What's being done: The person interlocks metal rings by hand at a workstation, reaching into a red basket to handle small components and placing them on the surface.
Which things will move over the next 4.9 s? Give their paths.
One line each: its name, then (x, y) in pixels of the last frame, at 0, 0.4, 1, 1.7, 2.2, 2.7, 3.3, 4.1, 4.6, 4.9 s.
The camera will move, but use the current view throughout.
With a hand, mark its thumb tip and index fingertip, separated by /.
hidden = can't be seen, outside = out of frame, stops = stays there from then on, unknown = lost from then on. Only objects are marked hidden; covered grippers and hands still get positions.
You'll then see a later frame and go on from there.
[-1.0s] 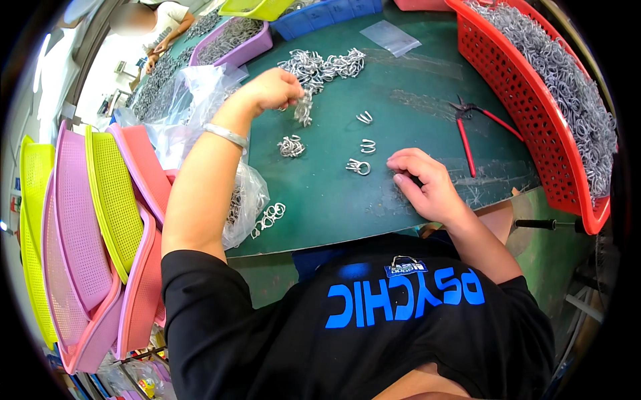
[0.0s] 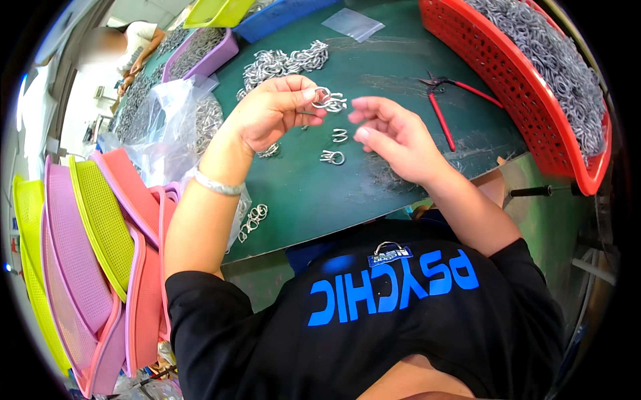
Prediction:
small bunch of interlocked silver rings: (330, 100) (355, 107) (360, 115) (360, 117) (367, 117) (367, 119) (366, 124) (366, 131) (363, 132) (355, 125)
left hand: (312, 90)/(321, 94) (332, 100)/(340, 105) (339, 114)/(346, 117) (336, 119)/(344, 121) (346, 130)/(346, 120) (359, 140)/(353, 119) (366, 143)/(355, 136) (365, 148)/(357, 134) (360, 135)/(360, 136) (346, 127)/(351, 125)
right hand: (363, 132)/(354, 111) (364, 122)/(355, 113) (370, 123)/(368, 116) (370, 130)/(375, 123) (378, 122)/(376, 124) (379, 125)/(375, 125) (375, 134)/(373, 131) (376, 129)/(370, 126) (373, 128)/(362, 123) (365, 142)/(356, 134)

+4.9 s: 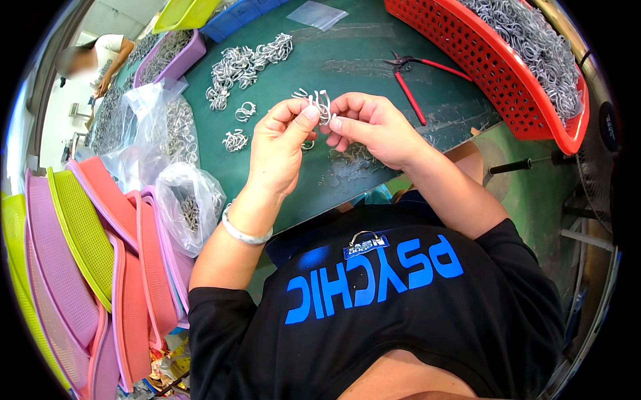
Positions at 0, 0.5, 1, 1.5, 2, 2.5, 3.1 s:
small bunch of interlocked silver rings: (320, 107) (325, 107) (330, 111) (333, 116) (338, 115) (323, 124) (325, 118)
left hand: (311, 109)/(316, 108) (311, 110)/(317, 106) (318, 118)/(321, 118) (317, 112)/(322, 108) (323, 118)/(327, 120) (310, 109)/(324, 124) (300, 114)/(322, 117)
right hand: (331, 123)/(322, 117) (333, 120)/(321, 108) (341, 120)/(328, 95) (343, 123)/(331, 105) (349, 118)/(334, 98) (348, 132)/(327, 122) (341, 127)/(335, 100)

